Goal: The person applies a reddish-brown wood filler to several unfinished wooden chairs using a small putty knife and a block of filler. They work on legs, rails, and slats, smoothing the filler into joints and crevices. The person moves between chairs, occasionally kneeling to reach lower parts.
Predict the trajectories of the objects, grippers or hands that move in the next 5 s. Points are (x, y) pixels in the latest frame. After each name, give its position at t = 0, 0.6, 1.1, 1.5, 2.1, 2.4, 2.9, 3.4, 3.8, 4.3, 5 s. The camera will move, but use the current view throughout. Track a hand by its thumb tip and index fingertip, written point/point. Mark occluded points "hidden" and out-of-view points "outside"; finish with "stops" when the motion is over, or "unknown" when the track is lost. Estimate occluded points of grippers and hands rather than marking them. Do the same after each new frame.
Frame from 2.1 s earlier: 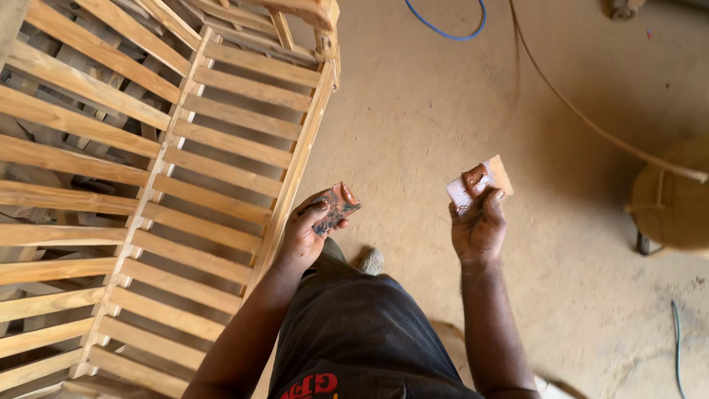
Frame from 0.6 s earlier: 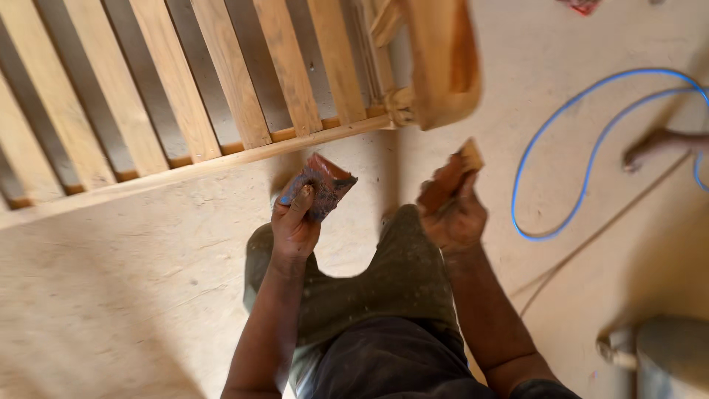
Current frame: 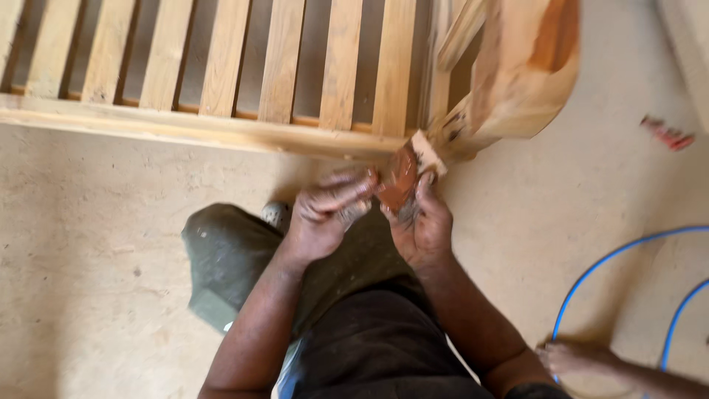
stained metal putty scraper: (357, 197) (389, 183) (411, 142) (426, 143) (427, 143) (424, 146) (431, 140) (428, 139) (428, 142) (426, 142) (438, 129)
flat card with reddish-brown filler: (409, 172) (457, 180) (560, 190) (564, 191) (568, 189) (568, 191) (567, 192) (566, 194) (568, 189) stops
left hand: (368, 207)/(372, 179) (386, 185)/(399, 174) (409, 148)/(403, 138) (442, 147)/(430, 139) (448, 147)/(445, 142) (447, 147)/(450, 145) (457, 141)/(459, 134) (455, 143)/(451, 137) (456, 144)/(456, 144) (456, 145)/(455, 142) (459, 141)/(446, 116)
right hand: (430, 175)/(408, 158) (480, 183)/(461, 163) (577, 194)/(560, 178) (580, 196)/(564, 180) (583, 195)/(566, 178) (586, 196)/(568, 181) (584, 196)/(567, 181) (581, 196)/(567, 183) (581, 192)/(568, 176) stops

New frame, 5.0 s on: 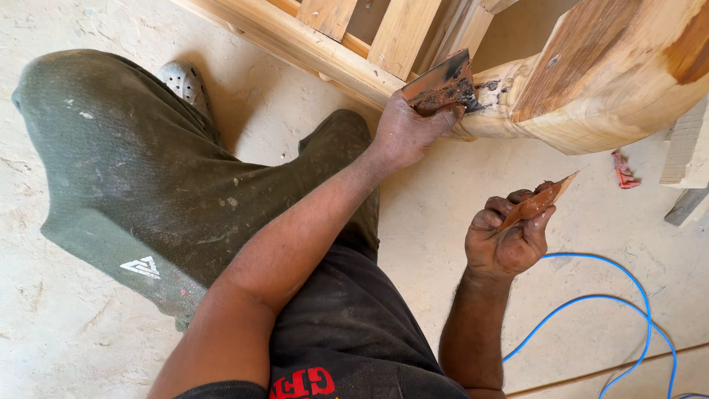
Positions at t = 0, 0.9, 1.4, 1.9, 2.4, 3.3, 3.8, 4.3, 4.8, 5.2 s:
stained metal putty scraper: (442, 86) (453, 101) (459, 95) (455, 97) (430, 65) (459, 50) (397, 47) (374, 30) (362, 32) (424, 50)
flat card with reddish-brown filler: (537, 202) (536, 207) (538, 196) (541, 200) (542, 202) (533, 202) (473, 198) (443, 172) (428, 176) (504, 204)
left hand: (459, 111)/(457, 74) (452, 114)/(459, 96) (464, 111)/(471, 96) (447, 113)/(456, 86) (449, 97)/(452, 87) (466, 91)/(467, 80) (418, 91)/(420, 87) (404, 63)/(403, 45) (393, 69)/(396, 44) (442, 93)/(446, 88)
right hand: (549, 210)/(544, 192) (548, 216)/(543, 196) (548, 205)/(543, 186) (554, 210)/(551, 189) (552, 211)/(550, 191) (549, 210)/(544, 187) (489, 207)/(491, 177) (471, 179)/(452, 156) (454, 188)/(437, 162) (523, 213)/(519, 187)

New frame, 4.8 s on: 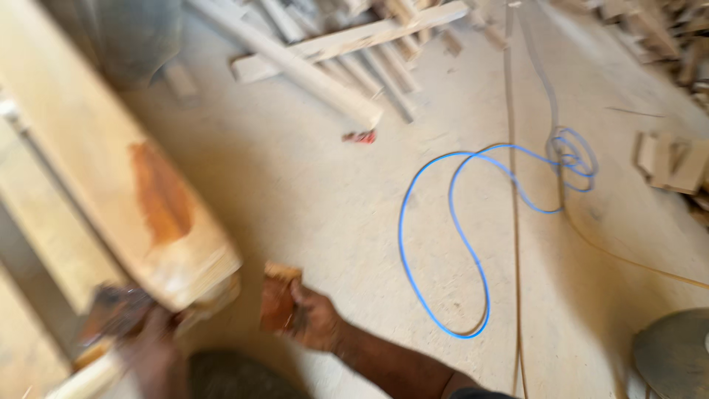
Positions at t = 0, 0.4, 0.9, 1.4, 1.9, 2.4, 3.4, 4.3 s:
stained metal putty scraper: (114, 314) (162, 269) (187, 254) (185, 256) (184, 265) (191, 254) (183, 269) (152, 339)
flat card with reddish-brown filler: (278, 297) (324, 251) (327, 241) (326, 239) (325, 239) (328, 239) (323, 241) (309, 251)
left hand: (166, 295)/(149, 283) (207, 267)/(205, 262) (223, 253)/(217, 250) (224, 249)/(217, 245) (220, 253)/(212, 246) (230, 250)/(226, 244) (221, 255)/(213, 246) (175, 340)/(134, 342)
right hand: (298, 280)/(272, 282) (336, 241)/(315, 236) (336, 231)/(317, 231) (336, 229)/(316, 227) (335, 230)/(315, 228) (337, 231)/(317, 229) (332, 231)/(312, 230) (320, 237)/(301, 242)

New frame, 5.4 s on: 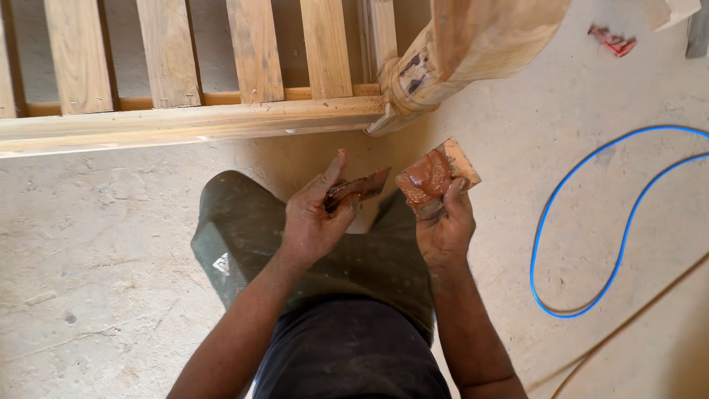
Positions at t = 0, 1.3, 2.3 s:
stained metal putty scraper: (357, 188) (417, 101) (415, 89)
flat card with reddish-brown filler: (436, 176) (497, 190) (503, 189)
left hand: (350, 199)/(350, 160) (428, 130)/(415, 95) (413, 108)/(410, 75)
right hand: (463, 179)/(444, 160) (518, 197)/(513, 181) (521, 196)/(513, 177)

